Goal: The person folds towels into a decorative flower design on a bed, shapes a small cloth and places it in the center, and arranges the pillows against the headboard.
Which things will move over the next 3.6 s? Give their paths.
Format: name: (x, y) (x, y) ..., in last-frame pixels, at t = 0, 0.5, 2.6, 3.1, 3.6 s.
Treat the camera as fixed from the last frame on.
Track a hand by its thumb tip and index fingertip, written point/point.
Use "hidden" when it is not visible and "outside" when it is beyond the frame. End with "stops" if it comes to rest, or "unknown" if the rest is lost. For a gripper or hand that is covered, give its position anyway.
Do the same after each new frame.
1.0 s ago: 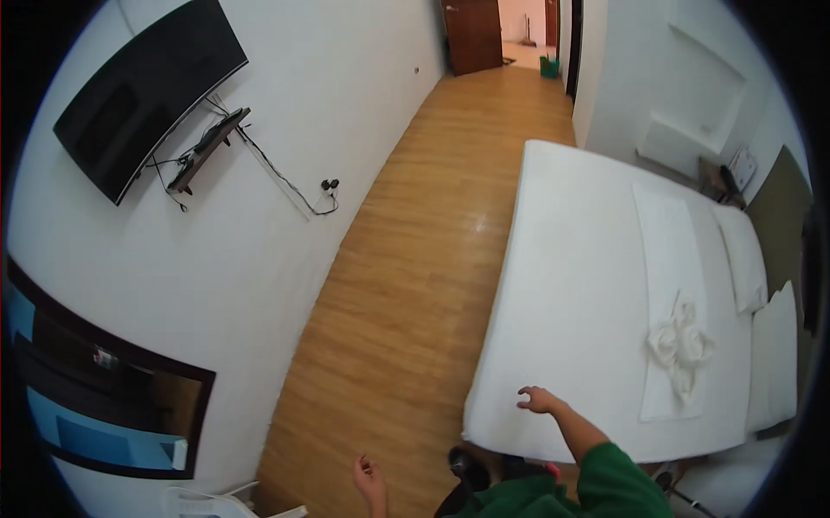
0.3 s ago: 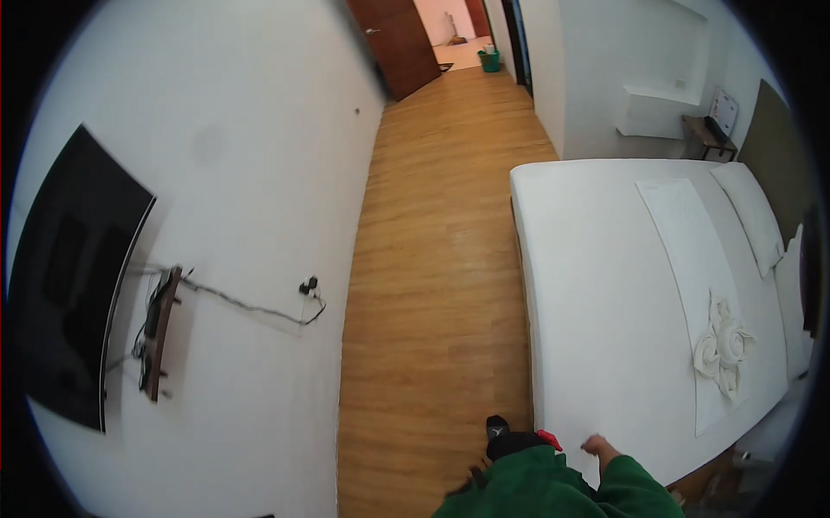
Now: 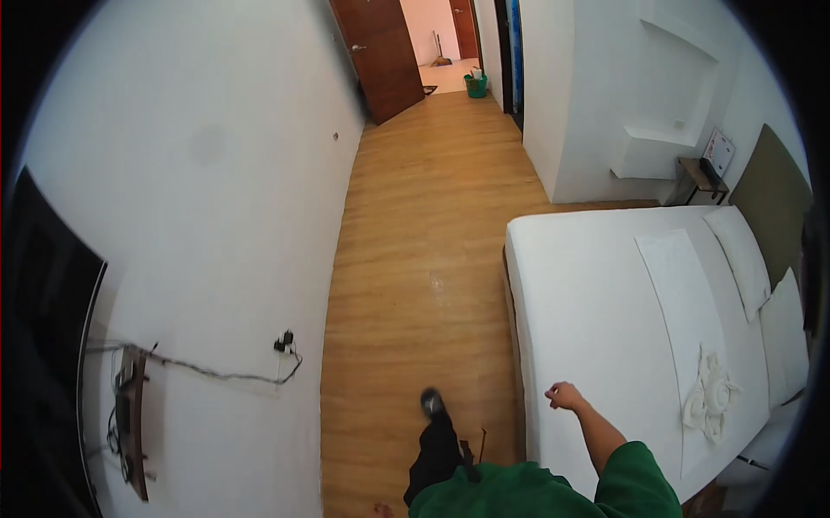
left hand: (381, 499)/(384, 502) (389, 219)/(388, 218) unknown
right hand: (545, 392)/(550, 398) (534, 383)/(540, 378) unknown

